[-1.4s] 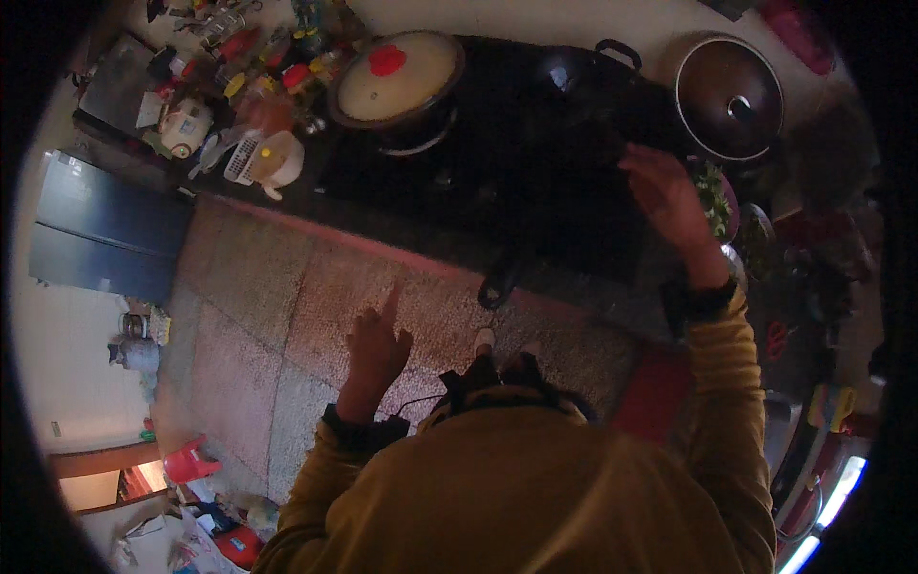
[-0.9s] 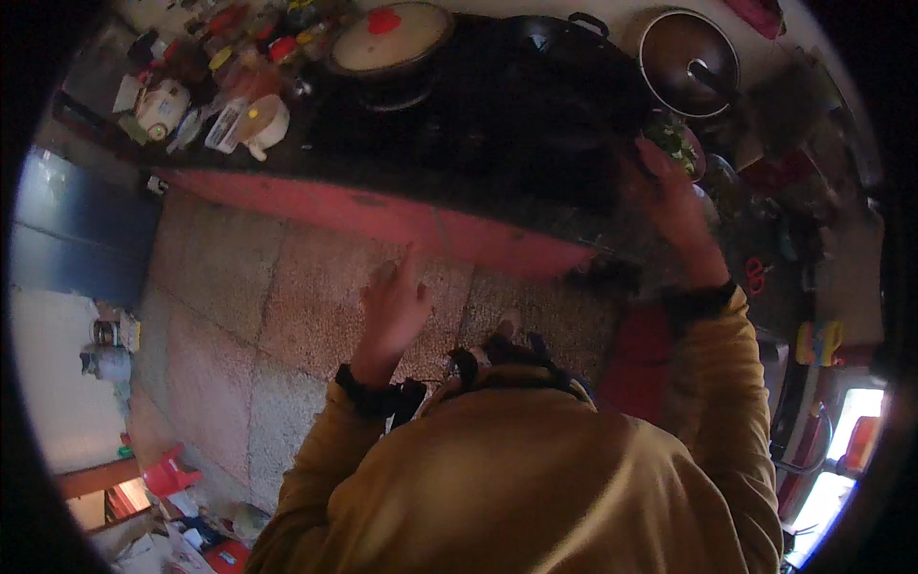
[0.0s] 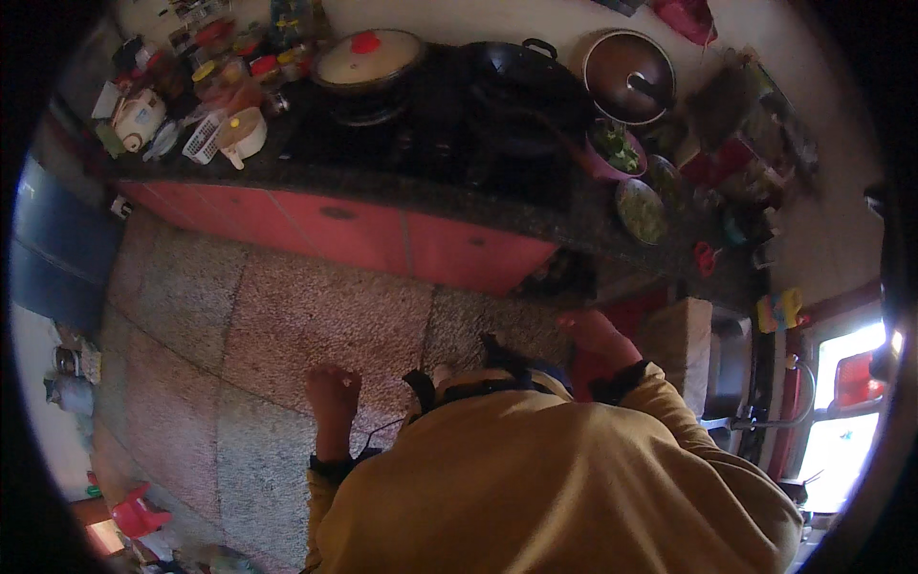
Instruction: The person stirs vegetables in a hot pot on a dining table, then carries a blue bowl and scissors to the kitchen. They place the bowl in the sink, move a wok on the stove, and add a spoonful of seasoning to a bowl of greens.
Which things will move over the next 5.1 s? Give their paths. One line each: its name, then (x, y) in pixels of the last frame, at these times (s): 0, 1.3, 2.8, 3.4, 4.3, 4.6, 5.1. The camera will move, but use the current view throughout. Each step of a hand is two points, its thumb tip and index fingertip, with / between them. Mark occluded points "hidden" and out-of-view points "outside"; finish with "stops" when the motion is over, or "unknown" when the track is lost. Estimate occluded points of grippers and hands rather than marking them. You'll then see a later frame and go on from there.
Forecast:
pink bowl of leafy greens: (615, 148) (615, 148) (616, 150) (623, 175) stops
steel plate of pale green shredded vegetables: (641, 211) (628, 224) (673, 236) stops
cream seasoning box with clear flip lid and yellow knob: (241, 133) (241, 133) (241, 133) (241, 133) (240, 131) (242, 130) (319, 184)
left hand: (349, 377)/(341, 378) (426, 272)/(421, 255) (387, 318)/(375, 307) (406, 282)/(393, 275) (251, 168)/(249, 166) (240, 162)/(245, 163) (308, 253)/(314, 251)
right hand: (561, 327)/(563, 326) (629, 253)/(628, 250) (601, 186)/(602, 175) (615, 234)/(612, 232) (535, 298)/(532, 302) (539, 325)/(535, 328) (554, 353)/(548, 355)

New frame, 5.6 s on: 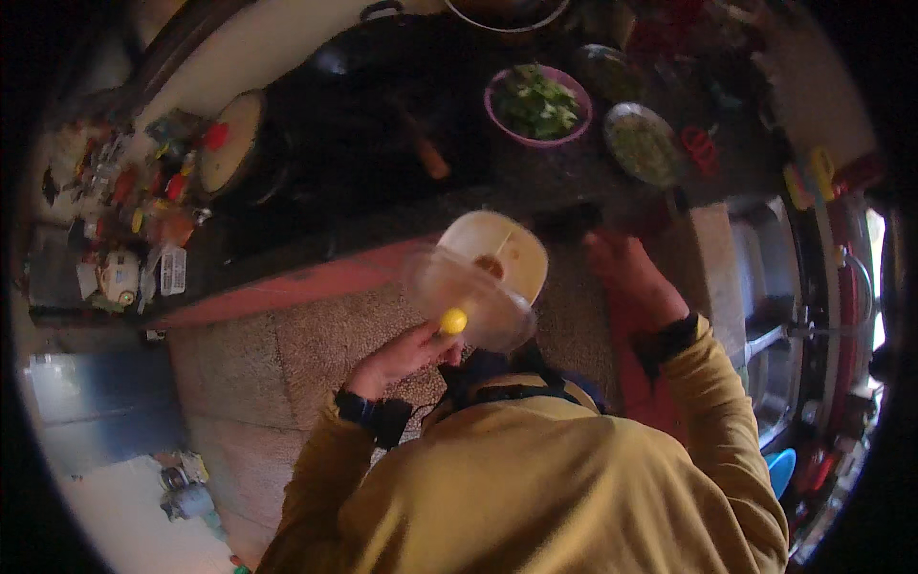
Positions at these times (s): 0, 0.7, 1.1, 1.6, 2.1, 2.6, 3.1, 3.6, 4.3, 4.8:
cream seasoning box with clear flip lid and yellow knob: (491, 264) (576, 199) (581, 180) (601, 162) (569, 152) (545, 158) (535, 150) (526, 163) (537, 154) (556, 175)
small plastic seasoning spoon: hidden hidden hidden hidden hidden (560, 185) (568, 116) (563, 91) (544, 126) (529, 154)
left hand: (450, 339)/(458, 346) (524, 291)/(536, 267) (543, 258)/(550, 243) (561, 243)/(563, 238) (532, 237)/(535, 224) (510, 241)/(513, 227) (510, 238)/(510, 225) (500, 262)/(504, 255) (505, 249)/(512, 241) (523, 253)/(528, 243)
right hand: (598, 243)/(590, 249) (624, 221)/(624, 216) (613, 204)/(615, 204) (607, 194)/(611, 192) (597, 168)/(597, 167) (587, 184)/(583, 184) (597, 125)/(593, 123) (590, 99)/(586, 99) (576, 148)/(561, 135) (554, 154)/(546, 154)

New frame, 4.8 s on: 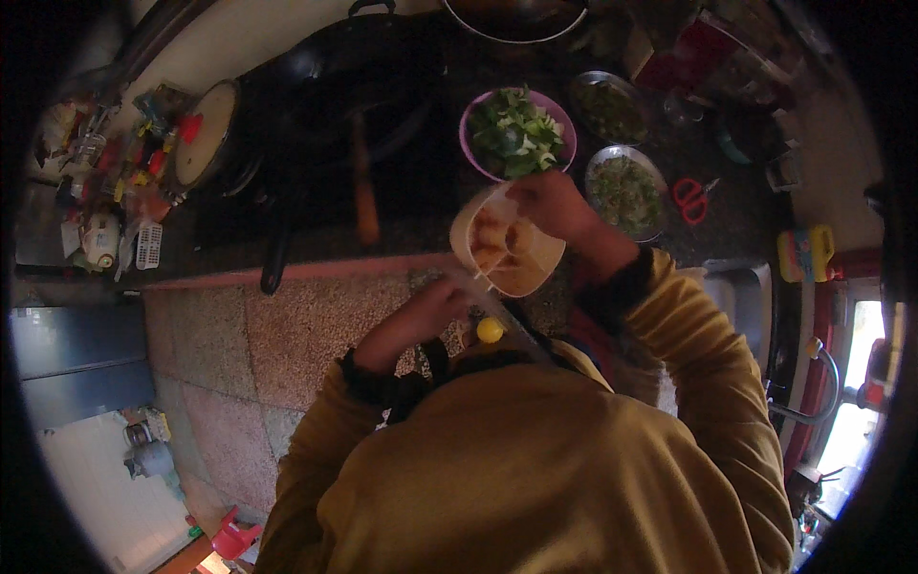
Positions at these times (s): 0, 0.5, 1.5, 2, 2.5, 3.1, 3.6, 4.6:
cream seasoning box with clear flip lid and yellow knob: (508, 240) (497, 217) (506, 229) (497, 222) stops
small plastic seasoning spoon: (495, 195) (526, 159) (496, 183) (519, 156) (498, 181) (525, 165) (555, 122) (552, 112)
left hand: (470, 298)/(479, 286) (475, 287)/(474, 262) (473, 292)/(481, 272) (466, 285)/(473, 266) (472, 289)/(475, 273) (470, 280)/(476, 268) (470, 299)/(472, 276) (467, 295)/(471, 279)
right hand: (521, 200)/(514, 197) (566, 168)/(551, 157) (518, 193)/(508, 186) (563, 169)/(550, 158) (523, 191)/(513, 183) (562, 171)/(550, 159) (576, 131)/(570, 122) (576, 117)/(570, 112)

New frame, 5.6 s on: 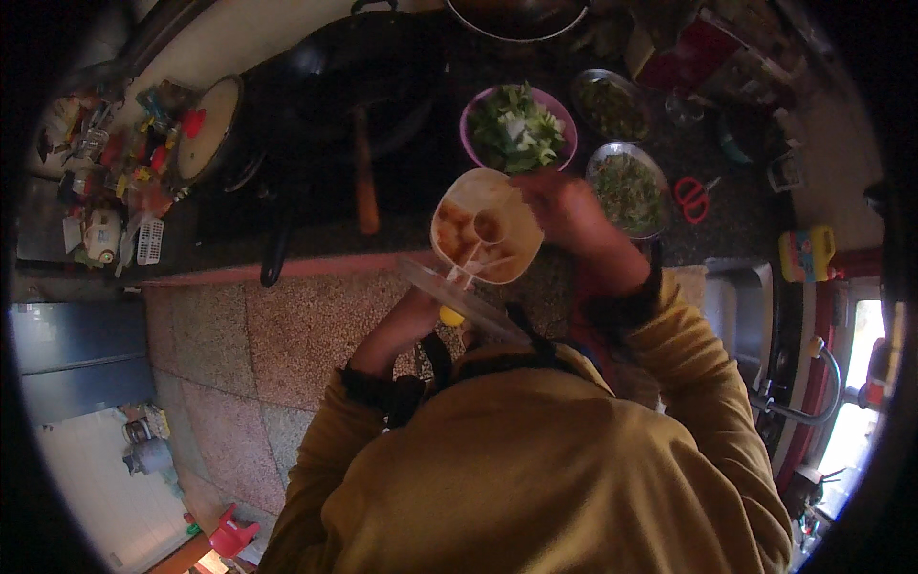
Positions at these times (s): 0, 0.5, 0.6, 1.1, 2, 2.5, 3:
cream seasoning box with clear flip lid and yellow knob: (488, 227) (467, 246) (443, 261) (284, 360) (169, 241) (164, 230) (164, 230)
left hand: (464, 297)/(468, 280) (447, 318)/(452, 293) (430, 334)/(432, 311) (358, 402)/(332, 381) (182, 264)/(179, 258) (215, 288)/(207, 288) (298, 388)/(288, 386)
right hand: (527, 196)/(518, 183) (550, 210)/(557, 213) (568, 216)/(569, 215) (592, 275)/(588, 271) (550, 346)/(547, 347) (566, 330)/(563, 325) (542, 184)/(532, 178)

